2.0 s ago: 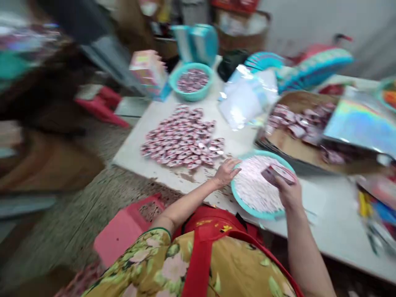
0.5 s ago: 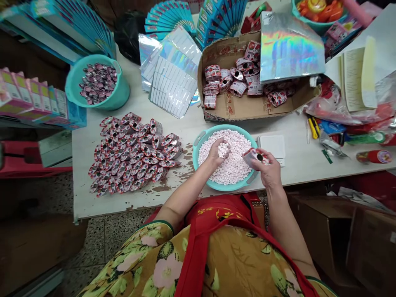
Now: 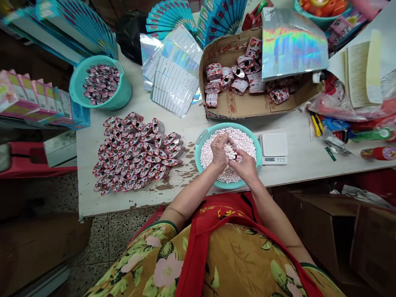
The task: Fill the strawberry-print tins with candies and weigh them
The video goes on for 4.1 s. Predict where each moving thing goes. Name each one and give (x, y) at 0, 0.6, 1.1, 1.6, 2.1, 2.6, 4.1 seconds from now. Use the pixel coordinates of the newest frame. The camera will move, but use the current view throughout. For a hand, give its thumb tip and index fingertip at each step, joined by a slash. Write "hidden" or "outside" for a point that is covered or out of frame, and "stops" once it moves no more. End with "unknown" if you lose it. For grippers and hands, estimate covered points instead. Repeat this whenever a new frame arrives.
strawberry-print pouch: (235, 157) (236, 154) (242, 154) (253, 154) (287, 142) stops
strawberry-print pouch: hidden hidden hidden hidden hidden (277, 102) (238, 150)
left hand: (229, 132)/(229, 142) (235, 126)/(233, 139) (239, 125)/(237, 139) (228, 125)/(229, 139) (242, 152)/(238, 152) (230, 135)/(232, 144) (234, 123)/(233, 136)
right hand: (230, 160)/(231, 151) (231, 158)/(232, 151) (234, 156)/(234, 149) (248, 156)/(251, 146) (299, 114)/(309, 107) (270, 101)/(279, 98) (232, 154)/(234, 146)

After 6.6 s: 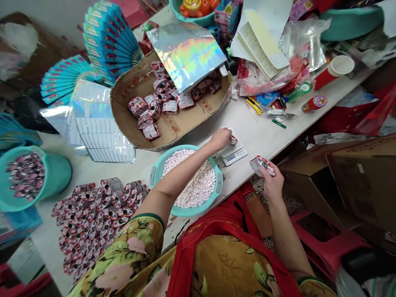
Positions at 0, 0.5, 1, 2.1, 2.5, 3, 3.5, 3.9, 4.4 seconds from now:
strawberry-print pouch: (262, 166) (262, 165) (262, 164) (228, 138) stops
left hand: (226, 138)/(230, 141) (218, 135)/(219, 133) (223, 138)/(228, 131) (160, 173)/(161, 170) (181, 181)/(185, 181) (178, 185)/(183, 179) (136, 180)/(138, 174) (166, 171)/(170, 168) (180, 173)/(181, 171)
right hand: (259, 167)/(265, 161) (260, 166)/(265, 160) (259, 165)/(265, 159) (236, 142)/(245, 133) (245, 150)/(251, 146) (244, 156)/(250, 154) (240, 155)/(246, 153) (241, 154)/(246, 152) (227, 148)/(235, 137)

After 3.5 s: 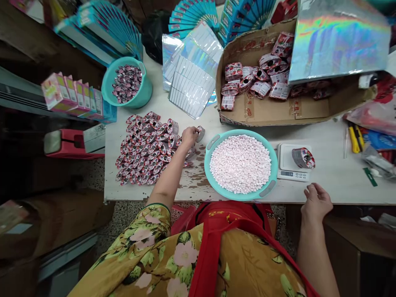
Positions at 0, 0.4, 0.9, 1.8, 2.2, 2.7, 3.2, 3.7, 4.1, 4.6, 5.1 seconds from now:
strawberry-print pouch: (303, 158) (303, 158) (304, 161) (251, 162) (304, 164) stops
strawberry-print pouch: (228, 103) (228, 103) (228, 103) (228, 103) (228, 103) (228, 103) (248, 104) (270, 174) (243, 167) (244, 163) (247, 164)
left hand: (196, 135)/(199, 132) (226, 146)/(229, 145) (242, 157)/(240, 156) (236, 138)/(242, 140) (243, 152)/(240, 148) (246, 162)/(243, 162) (247, 165)/(245, 163) (239, 147)/(238, 154) (245, 149)/(240, 155) (244, 143)/(239, 153) (246, 138)/(243, 150)
right hand: (309, 184)/(313, 186) (310, 184)/(312, 185) (297, 167)/(313, 162) (248, 165)/(252, 158) (298, 166)/(306, 165) unknown

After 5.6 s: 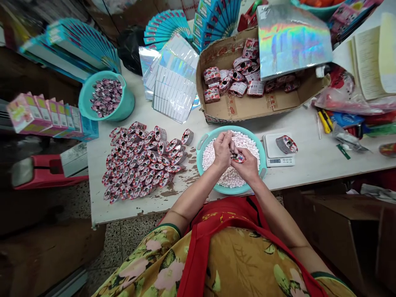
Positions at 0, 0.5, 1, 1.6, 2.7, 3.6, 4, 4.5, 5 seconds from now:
strawberry-print pouch: (238, 157) (238, 156) (258, 166) (239, 164) (310, 182) (317, 187) (318, 189) (315, 184) (315, 185)
left hand: (233, 130)/(235, 139) (232, 131)/(233, 136) (242, 154)/(240, 155) (237, 136)/(236, 150) (238, 157)/(234, 155) (292, 145)/(288, 145) (300, 141)/(291, 140) (261, 134)/(255, 139) (277, 142)/(272, 144)
right hand: (231, 159)/(232, 152) (231, 157)/(233, 149) (251, 167)/(256, 157) (235, 165)/(235, 158) (301, 180)/(311, 175) (311, 183)/(318, 181) (312, 185)/(320, 183) (308, 180)/(317, 178) (309, 182)/(316, 180)

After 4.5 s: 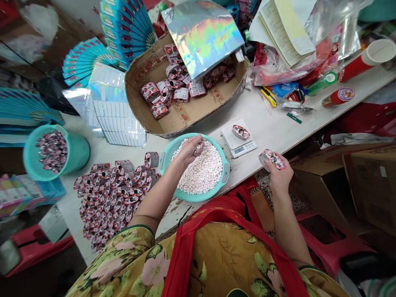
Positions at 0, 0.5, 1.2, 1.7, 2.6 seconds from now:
strawberry-print pouch: (241, 132) (241, 132) (241, 132) (232, 131) (152, 195)
strawberry-print pouch: (272, 160) (273, 161) (270, 162) (256, 147) (227, 139)
left hand: (206, 134)/(203, 141) (225, 135)/(222, 138) (240, 135)/(237, 135) (230, 135)/(232, 136) (157, 199)/(159, 199)
right hand: (264, 160)/(274, 153) (266, 161)/(274, 155) (263, 161)/(271, 156) (248, 149)/(257, 142) (189, 107)/(187, 98)

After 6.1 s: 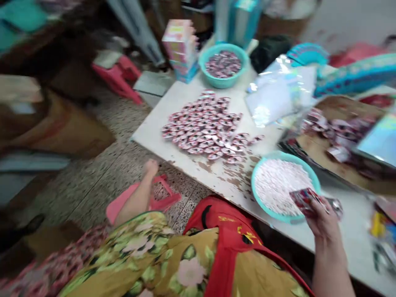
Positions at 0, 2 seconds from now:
strawberry-print pouch: (306, 200) (328, 195)
left hand: (159, 163)/(158, 165) (289, 171)/(285, 172)
right hand: (308, 201)/(312, 196) (323, 196)/(322, 186)

